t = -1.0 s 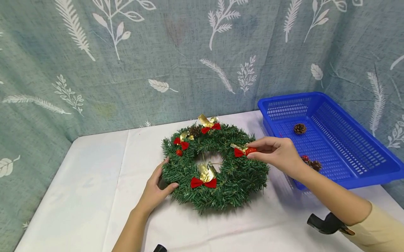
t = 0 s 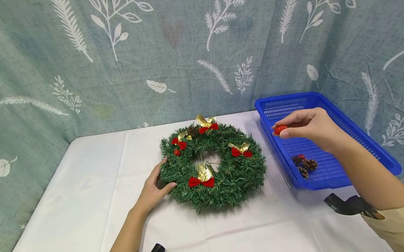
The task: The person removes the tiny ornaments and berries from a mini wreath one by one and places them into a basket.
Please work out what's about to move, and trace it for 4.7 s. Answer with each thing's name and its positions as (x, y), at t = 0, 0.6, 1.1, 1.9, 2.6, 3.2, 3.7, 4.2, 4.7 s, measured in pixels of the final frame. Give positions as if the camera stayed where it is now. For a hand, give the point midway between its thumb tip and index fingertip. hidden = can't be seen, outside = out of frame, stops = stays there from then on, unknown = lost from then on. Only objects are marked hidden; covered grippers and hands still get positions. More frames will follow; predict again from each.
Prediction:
small red berry ornament: (280, 130) (290, 117) (295, 111) (290, 120) (288, 126) (286, 136) (282, 139) stops
right hand: (270, 130) (278, 118) (284, 112) (279, 121) (279, 127) (277, 137) (274, 138) (273, 129) (273, 117)

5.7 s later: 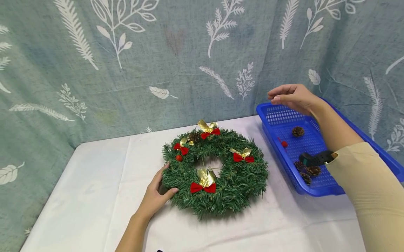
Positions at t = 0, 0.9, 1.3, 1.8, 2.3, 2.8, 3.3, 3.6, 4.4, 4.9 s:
small brown pine cone: (195, 136) (195, 136) (195, 136) (195, 136) (195, 136) (195, 136) (196, 137) (196, 136) (199, 130) (202, 129)
right hand: (263, 98) (219, 99) (202, 105) (186, 116) (182, 129) (184, 135) (186, 139) (186, 138) (189, 131) (192, 131)

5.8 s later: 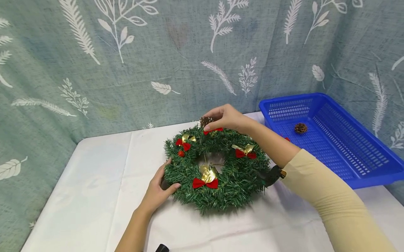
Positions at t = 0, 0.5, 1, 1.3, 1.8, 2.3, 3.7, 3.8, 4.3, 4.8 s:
small brown pine cone: (206, 122) (207, 128) (218, 141) (227, 145) (247, 149) (271, 151) (326, 172) (326, 174) (322, 179) (323, 180)
right hand: (197, 123) (196, 130) (207, 142) (217, 148) (237, 151) (260, 153) (314, 172) (314, 173) (313, 173) (316, 164)

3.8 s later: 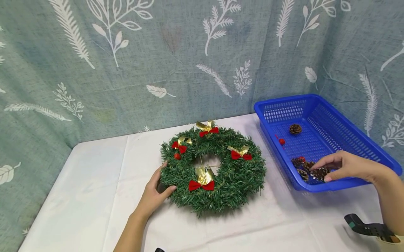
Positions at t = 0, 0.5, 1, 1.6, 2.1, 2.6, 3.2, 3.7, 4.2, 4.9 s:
right hand: (309, 173) (307, 173) (310, 164) (298, 158) (283, 159) (266, 162) (250, 150) (236, 141) (224, 133) (204, 125)

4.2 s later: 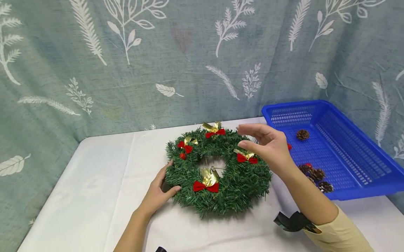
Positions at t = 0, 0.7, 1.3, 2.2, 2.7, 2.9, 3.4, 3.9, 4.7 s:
right hand: (233, 135) (213, 127) (182, 136) (170, 149) (176, 154) (177, 156) (176, 157) (176, 158) (173, 150)

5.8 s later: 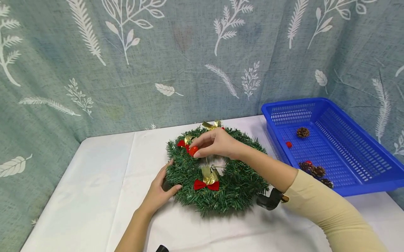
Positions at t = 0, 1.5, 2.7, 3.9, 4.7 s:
small red berry ornament: (193, 150) (243, 159) (285, 162) (333, 170) (339, 184)
right hand: (186, 152) (234, 159) (276, 163) (324, 170) (330, 179)

